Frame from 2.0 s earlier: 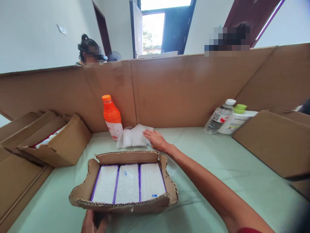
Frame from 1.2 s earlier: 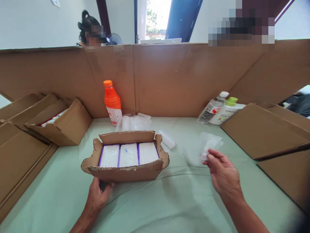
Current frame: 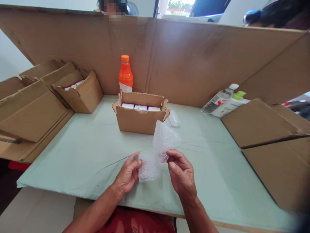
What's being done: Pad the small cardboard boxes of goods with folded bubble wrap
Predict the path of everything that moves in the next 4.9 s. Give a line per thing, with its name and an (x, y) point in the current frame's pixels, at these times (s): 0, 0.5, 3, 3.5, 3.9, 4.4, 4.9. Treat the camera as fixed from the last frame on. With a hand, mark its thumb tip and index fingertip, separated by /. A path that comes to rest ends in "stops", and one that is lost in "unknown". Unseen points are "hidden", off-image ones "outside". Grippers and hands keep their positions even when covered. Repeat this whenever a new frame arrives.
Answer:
small cardboard box of white and purple packs: (141, 115) (141, 115) (141, 115) (109, 134) (145, 139) (241, 151) (243, 129)
flat bubble wrap sheet: (157, 152) (135, 160) (143, 108) stops
left hand: (141, 158)/(140, 152) (116, 156)/(114, 144) (116, 115)/(113, 108) unknown
right hand: (170, 161)/(166, 151) (140, 170)/(136, 161) (166, 122)/(164, 119) (139, 152)/(139, 141) (173, 163)/(175, 155) (232, 174)/(256, 167) (231, 151)/(249, 149)

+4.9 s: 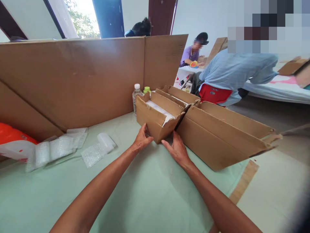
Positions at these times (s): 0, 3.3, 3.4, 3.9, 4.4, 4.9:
small cardboard box of white and purple packs: (157, 118) (155, 112) stops
small cardboard box of white and blue pouches: hidden outside outside (22, 192) (29, 187) (4, 198)
bubble wrap strip: (99, 150) (99, 150) (99, 150) (99, 150) (69, 126) (93, 168)
left hand: (154, 138)/(148, 122) outside unknown
right hand: (162, 141)/(172, 130) outside outside (69, 165)/(70, 162) (66, 132)/(66, 129) (74, 194)/(77, 176)

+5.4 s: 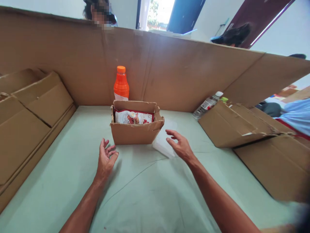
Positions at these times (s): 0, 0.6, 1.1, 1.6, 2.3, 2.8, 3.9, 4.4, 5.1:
small cardboard box of white and blue pouches: (136, 124) (136, 124) (136, 124) (136, 124) (136, 124) (136, 124) (136, 124) (136, 124) (141, 128)
bubble wrap strip: (165, 142) (161, 156) (158, 151) (156, 173) (154, 178) (155, 181) (154, 166) (155, 188) (178, 171)
left hand: (118, 151)/(105, 138) (114, 158)/(104, 145) (142, 212)/(147, 199) (150, 227)/(156, 207) (157, 224)/(161, 206) (155, 221)/(160, 204) (149, 200)/(139, 178) (152, 209)/(142, 181) (133, 136)/(142, 130)
right hand: (165, 140)/(163, 131) (163, 177)/(163, 166) (158, 185)/(155, 172) (170, 221)/(160, 216) (173, 220)/(165, 210) (173, 220)/(167, 209) (166, 196)/(161, 188) (164, 215)/(158, 196) (193, 191)/(189, 184)

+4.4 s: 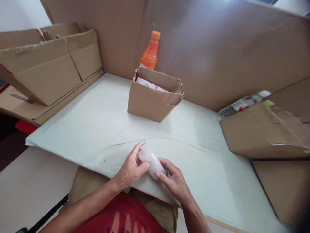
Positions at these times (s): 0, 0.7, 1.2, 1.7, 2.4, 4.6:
small cardboard box of white and blue pouches: (154, 96) (159, 98) (158, 133) (160, 129) (191, 139) hidden
bubble wrap strip: (152, 163) (178, 159) (152, 133) (154, 135) (154, 135) hidden
left hand: (147, 161)/(145, 142) (150, 98)/(161, 95) (150, 157)/(161, 156) (123, 146)/(132, 133) (171, 145)/(164, 132) unknown
right hand: (156, 170)/(155, 158) (190, 163)/(189, 159) (166, 129)/(168, 130) (179, 124)/(178, 116) (208, 170)/(210, 159) (130, 162)/(130, 155)

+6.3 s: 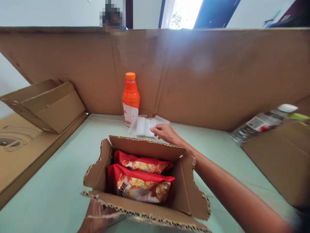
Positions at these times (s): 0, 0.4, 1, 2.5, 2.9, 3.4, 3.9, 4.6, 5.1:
cardboard box of red snack bags: hidden (148, 179) (133, 169) (136, 158) (140, 152) (142, 149) stops
curled bubble wrap sheet: (151, 126) (150, 117) (200, 205) (195, 206) (195, 206) (195, 206) (193, 189) (192, 183) outside
right hand: (151, 128)/(154, 135) (156, 122)/(157, 122) (214, 209)/(211, 203) (169, 213)/(169, 186) (166, 214)/(170, 182) (182, 201)/(175, 192) (185, 194)/(184, 178) (194, 193)/(187, 184) outside

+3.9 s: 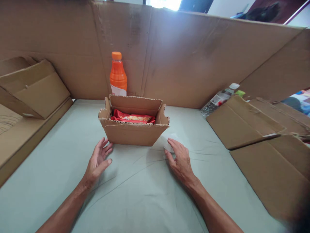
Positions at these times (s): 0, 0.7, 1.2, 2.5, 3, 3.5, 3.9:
cardboard box of red snack bags: (134, 122) (134, 122) (134, 122) (136, 112) stops
curled bubble wrap sheet: (171, 142) (172, 142) (153, 177) (132, 174) (128, 175) (131, 190) (132, 196)
left hand: (110, 157)/(104, 137) (110, 156)/(104, 138) (128, 183)/(120, 159) (119, 132)/(109, 119) (124, 176)/(126, 156) (119, 179)/(129, 168) (120, 180)/(129, 171)
right hand: (167, 150)/(166, 140) (173, 150)/(168, 145) (165, 182)/(166, 174) (152, 133)/(153, 124) (133, 192)/(129, 181) (141, 226)/(134, 213) outside

